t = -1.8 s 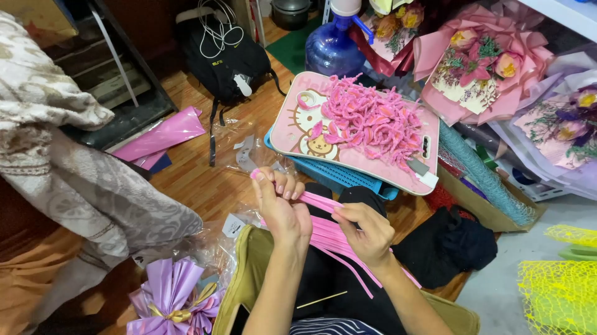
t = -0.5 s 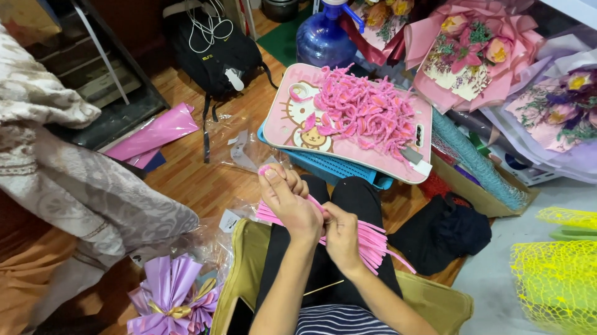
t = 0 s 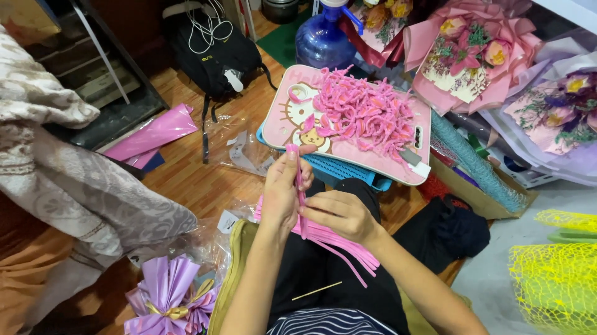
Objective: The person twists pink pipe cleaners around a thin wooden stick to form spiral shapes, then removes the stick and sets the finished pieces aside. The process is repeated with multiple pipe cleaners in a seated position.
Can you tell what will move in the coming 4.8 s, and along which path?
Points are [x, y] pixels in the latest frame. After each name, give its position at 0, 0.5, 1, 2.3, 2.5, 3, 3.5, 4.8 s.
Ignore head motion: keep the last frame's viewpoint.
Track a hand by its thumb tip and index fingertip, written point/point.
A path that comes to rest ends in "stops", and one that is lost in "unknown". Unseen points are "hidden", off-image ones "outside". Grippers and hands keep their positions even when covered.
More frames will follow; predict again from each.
folded pink pipe cleaner bunch: [299, 191] [299, 196] [309, 176] [293, 199] [295, 186] [300, 184] [303, 187] [272, 194]
left hand: [294, 150]/[313, 146] [291, 156]/[303, 167] [306, 175]/[322, 181] [278, 191]/[296, 202] [283, 178]/[297, 186] [282, 171]/[306, 175] [281, 171]/[296, 178] [269, 191]/[282, 189]
right hand: [308, 217]/[302, 213] [311, 217]/[302, 215] [307, 194]/[309, 194] [297, 197]/[293, 202] [302, 188]/[297, 193] [305, 192]/[306, 183] [309, 194]/[310, 186] [315, 220]/[316, 219]

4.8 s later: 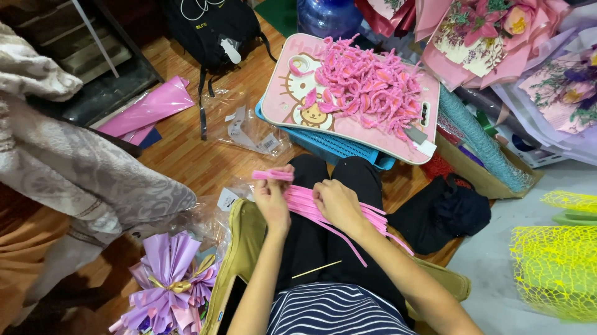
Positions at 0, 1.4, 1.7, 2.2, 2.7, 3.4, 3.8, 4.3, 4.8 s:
folded pink pipe cleaner bunch: [272, 175] [323, 190] [315, 186] [317, 185] [281, 168] [227, 140] [237, 146] [241, 144] [253, 148]
single pink pipe cleaner: hidden [324, 210] [318, 206] [326, 204] [310, 173] [287, 160] [290, 163] stops
left hand: [269, 172]/[283, 170] [325, 194]/[330, 198] [318, 182]/[327, 183] [311, 183]/[328, 180] [282, 159]/[298, 170] [216, 143]/[243, 132] [240, 155]/[257, 139] [245, 153]/[263, 141] [257, 158]/[270, 153]
right hand: [317, 202]/[318, 201] [340, 200]/[327, 204] [331, 201]/[321, 186] [321, 195]/[327, 193] [343, 178]/[331, 160] [315, 199]/[308, 187] [308, 202]/[310, 207] [306, 203]/[307, 206] [305, 202]/[304, 203]

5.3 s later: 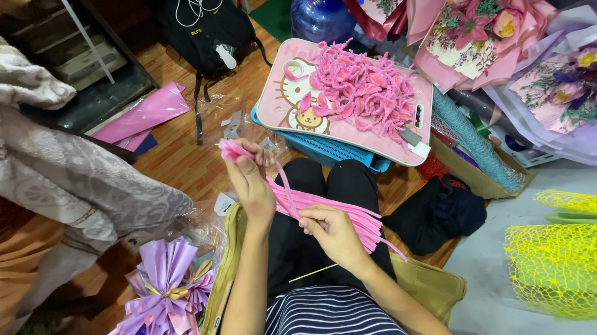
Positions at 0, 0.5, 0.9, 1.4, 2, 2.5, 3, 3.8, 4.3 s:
folded pink pipe cleaner bunch: [237, 152] [247, 157] [276, 160] [271, 163] [279, 163] [297, 167] [300, 176] [297, 187] [305, 183]
single pink pipe cleaner: [282, 175] [278, 190] [301, 179] [297, 189] [307, 186] [331, 199] [333, 220] hidden hidden
left hand: [241, 159]/[256, 151] [239, 138]/[249, 152] [273, 146]/[281, 138] [266, 146]/[271, 148] [279, 155]/[284, 154] [303, 167]/[311, 167] [308, 170]/[314, 172] [317, 177]/[312, 180] [324, 186]/[313, 187]
right hand: [300, 219]/[292, 215] [318, 228]/[310, 233] [331, 212]/[322, 213] [327, 221]/[315, 217] [337, 217]/[325, 212] [333, 186]/[329, 172] [311, 189]/[311, 193] [316, 180]/[321, 179] [317, 188]/[321, 170]

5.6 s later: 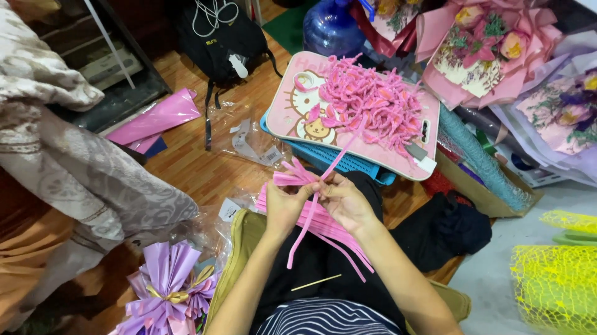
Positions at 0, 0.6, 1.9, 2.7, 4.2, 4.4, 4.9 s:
folded pink pipe cleaner bunch: [306, 180] [319, 173] [320, 184] [320, 185] [291, 182] [300, 195] [299, 197]
thin wooden stick: [316, 282] [316, 282] [316, 282] [316, 282] [317, 277] [361, 192] [362, 153]
left hand: [326, 185]/[318, 178] [323, 179]/[333, 165] [321, 187]/[324, 190] [320, 188]/[326, 191] [292, 179]/[293, 182] [303, 194]/[304, 197] [303, 201]/[298, 201]
right hand: [318, 185]/[324, 181] [324, 178]/[321, 176] [344, 173]/[344, 141] [341, 163]/[335, 156] [326, 276]/[327, 285] [364, 200]/[349, 195] [360, 155]/[353, 151]

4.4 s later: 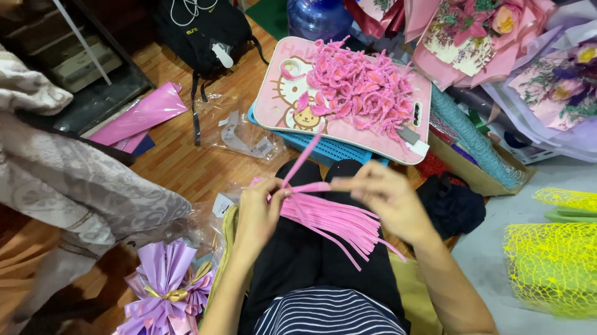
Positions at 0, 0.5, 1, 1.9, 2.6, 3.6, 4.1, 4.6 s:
folded pink pipe cleaner bunch: [287, 189] [286, 192] [289, 196] [284, 170] [305, 188] [320, 191] [323, 192] [310, 185]
thin wooden stick: [347, 185] [346, 144] [336, 126] hidden hidden [344, 164] [343, 170] hidden
left hand: [290, 188]/[291, 191] [290, 195]/[286, 196] [283, 201]/[287, 202] [292, 179]/[291, 176] [306, 182]/[307, 186] [317, 193]/[315, 196] [319, 195]/[320, 197] [316, 181]/[318, 183]
right hand: [352, 192]/[336, 187] [345, 146]/[339, 141] [349, 135]/[345, 130] [341, 168]/[340, 171] [346, 202]/[349, 209] [363, 171]/[363, 172] [357, 176]/[359, 176] [349, 205]/[350, 208]

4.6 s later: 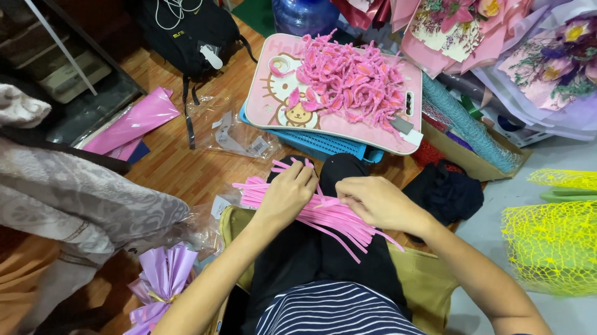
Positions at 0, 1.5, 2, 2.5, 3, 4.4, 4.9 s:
folded pink pipe cleaner bunch: [303, 181] [314, 171] [318, 178] [313, 194] [310, 184] [252, 188] [315, 223]
thin wooden stick: hidden [323, 162] [332, 169] [323, 184] [324, 173] [342, 153] [324, 152]
left hand: [309, 177]/[311, 179] [312, 173]/[310, 176] [313, 177]/[314, 176] [313, 186]/[316, 193] [308, 178]/[311, 182] [249, 194]/[245, 180] [297, 220]/[313, 215]
right hand: [343, 198]/[344, 202] [340, 167]/[338, 168] [343, 163]/[343, 166] [343, 182]/[343, 186] [345, 168]/[345, 168] [340, 170]/[332, 157] [335, 163]/[333, 164]

